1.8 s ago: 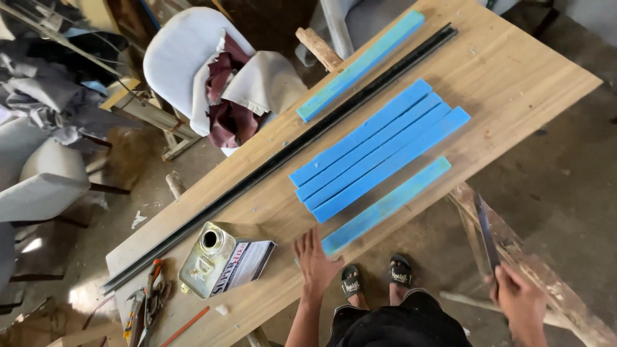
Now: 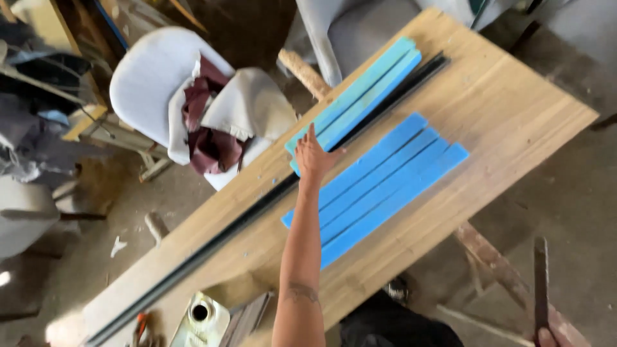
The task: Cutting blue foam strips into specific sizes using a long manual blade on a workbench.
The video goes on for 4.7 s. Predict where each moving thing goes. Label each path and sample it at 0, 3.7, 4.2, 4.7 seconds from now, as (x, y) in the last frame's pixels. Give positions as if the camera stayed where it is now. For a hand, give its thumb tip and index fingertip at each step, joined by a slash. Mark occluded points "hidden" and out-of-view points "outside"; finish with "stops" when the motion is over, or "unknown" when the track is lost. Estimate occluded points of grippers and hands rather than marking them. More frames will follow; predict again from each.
blue foam strip with greenish glue coating: (359, 109) hidden (377, 126) (377, 126)

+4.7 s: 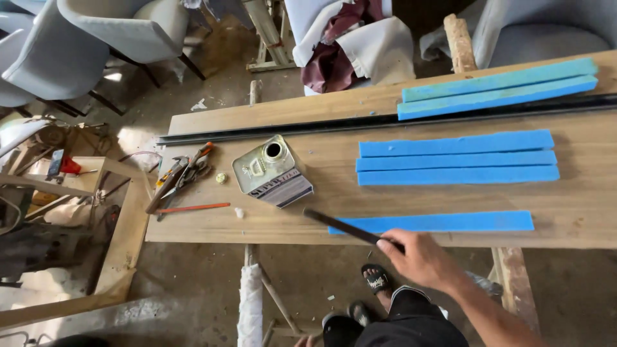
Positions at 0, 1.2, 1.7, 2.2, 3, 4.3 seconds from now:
long metal blade: (371, 238) (330, 147) (348, 152) (323, 166) (389, 270) (336, 255)
blue foam strip: (432, 223) (432, 223) (432, 223) (432, 223) (436, 222) (420, 216)
left hand: (315, 322)/(308, 320) (264, 247)/(264, 243) (282, 229)/(279, 224) (328, 244)/(319, 208) (337, 221)/(337, 196) (339, 224)/(335, 209)
right hand: (381, 244)/(381, 247) (335, 139)/(344, 147) (352, 150)/(365, 164) (321, 170)/(336, 181) (384, 284)/(392, 280) (331, 264)/(327, 282)

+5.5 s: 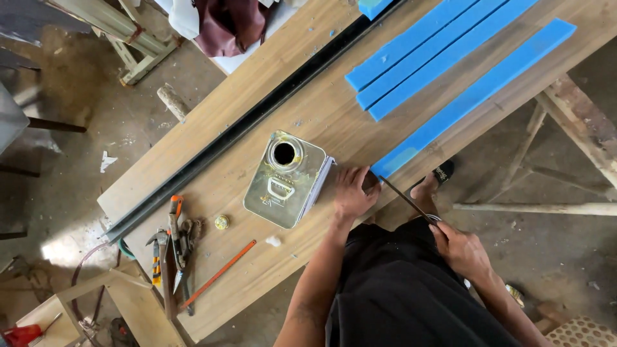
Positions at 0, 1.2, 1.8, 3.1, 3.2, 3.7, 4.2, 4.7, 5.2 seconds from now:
long metal blade: (426, 216) (425, 209) (450, 193) (491, 154) (489, 154) (486, 152) (464, 181) (513, 144) (492, 157)
blue foam strip: (474, 97) (476, 99) (473, 101) (466, 106) (467, 105) (468, 103) (462, 101) stops
left hand: (378, 183)/(370, 166) (385, 181)/(370, 169) (385, 180)/(369, 173) (388, 183)/(372, 169) (388, 181)/(371, 169) (388, 181)/(372, 170) (388, 178)/(371, 174) (381, 179)/(371, 181) (376, 179)/(369, 181)
right hand: (431, 232)/(433, 225) (427, 220)/(431, 215) (455, 205)/(456, 190) (499, 167)/(495, 157) (499, 171)/(493, 155) (495, 169)/(489, 155) (467, 199)/(467, 185) (517, 159)/(515, 157) (498, 160)/(503, 183)

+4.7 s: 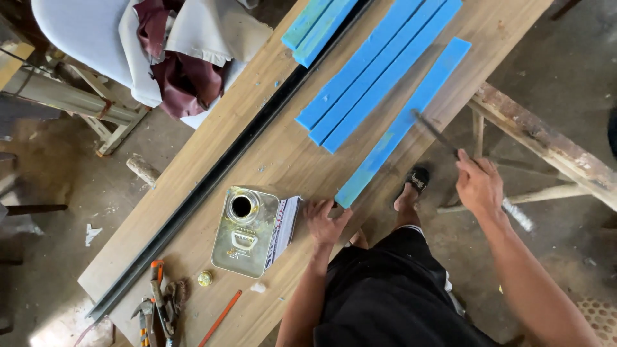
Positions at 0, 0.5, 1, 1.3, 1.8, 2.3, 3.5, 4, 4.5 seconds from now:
long metal blade: (455, 151) (443, 165) (361, 186) (253, 203) (278, 192) (308, 212) (484, 118) (420, 188) (417, 201)
blue foam strip: (405, 121) (405, 118) (401, 113) (403, 114) (396, 122) (402, 108) (395, 121) (398, 121) (399, 118)
left hand: (345, 206)/(336, 211) (342, 207)/(336, 211) (352, 213)/(329, 196) (350, 208)/(331, 193) (348, 207)/(333, 192) (345, 211)/(330, 196) stops
right hand: (462, 165)/(460, 163) (448, 167)/(459, 186) (371, 189)/(379, 181) (255, 202)/(274, 190) (283, 188)/(314, 185) (313, 209)/(348, 207) (488, 126)/(487, 122) (435, 200)/(425, 193) (424, 204)/(422, 218)

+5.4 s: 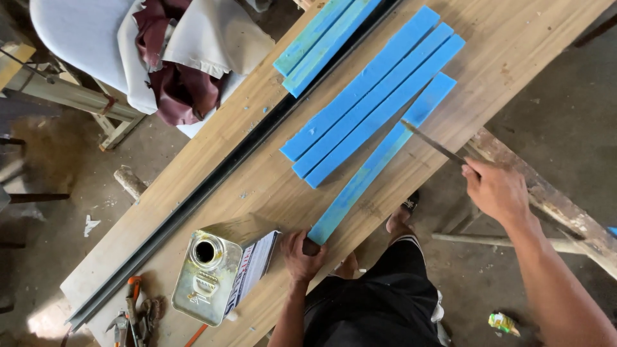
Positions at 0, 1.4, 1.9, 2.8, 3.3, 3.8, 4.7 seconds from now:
long metal blade: (461, 161) (423, 196) (467, 154) (497, 117) (476, 153) (481, 148) (536, 87)
blue foam strip: (382, 157) (385, 157) (391, 154) (399, 156) (413, 154) (410, 157) (408, 158)
left hand: (321, 244)/(309, 231) (321, 244)/(310, 232) (329, 259)/(294, 227) (390, 183)/(378, 164) (402, 180)/(389, 162) (402, 181)/(389, 166) (401, 181)/(387, 173)
right hand: (467, 171)/(467, 160) (425, 201)/(422, 212) (472, 162)/(479, 189) (511, 134)/(502, 132) (501, 160)/(480, 148) (501, 155)/(489, 150) (540, 96)/(538, 81)

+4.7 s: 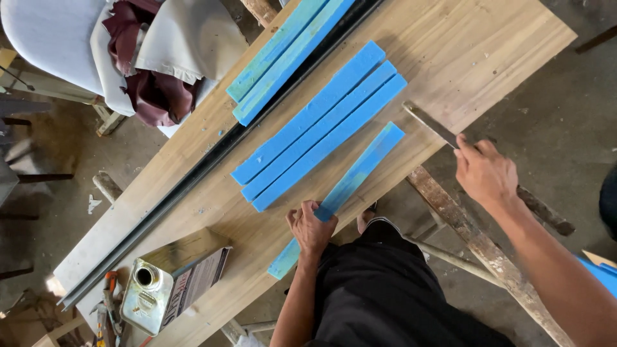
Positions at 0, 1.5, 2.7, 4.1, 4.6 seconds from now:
long metal blade: (455, 143) (300, 215) (180, 270) (438, 207) (376, 225)
blue foam strip: (339, 195) (306, 203) (301, 207) (329, 188) (329, 187)
left hand: (330, 217)/(316, 210) (330, 226)/(307, 194) (309, 247)/(291, 224) (314, 205)/(303, 180) (312, 208)/(304, 185)
right hand: (457, 153)/(458, 136) (308, 212)/(316, 212) (181, 280)/(202, 272) (442, 221)/(441, 207) (385, 234)/(382, 234)

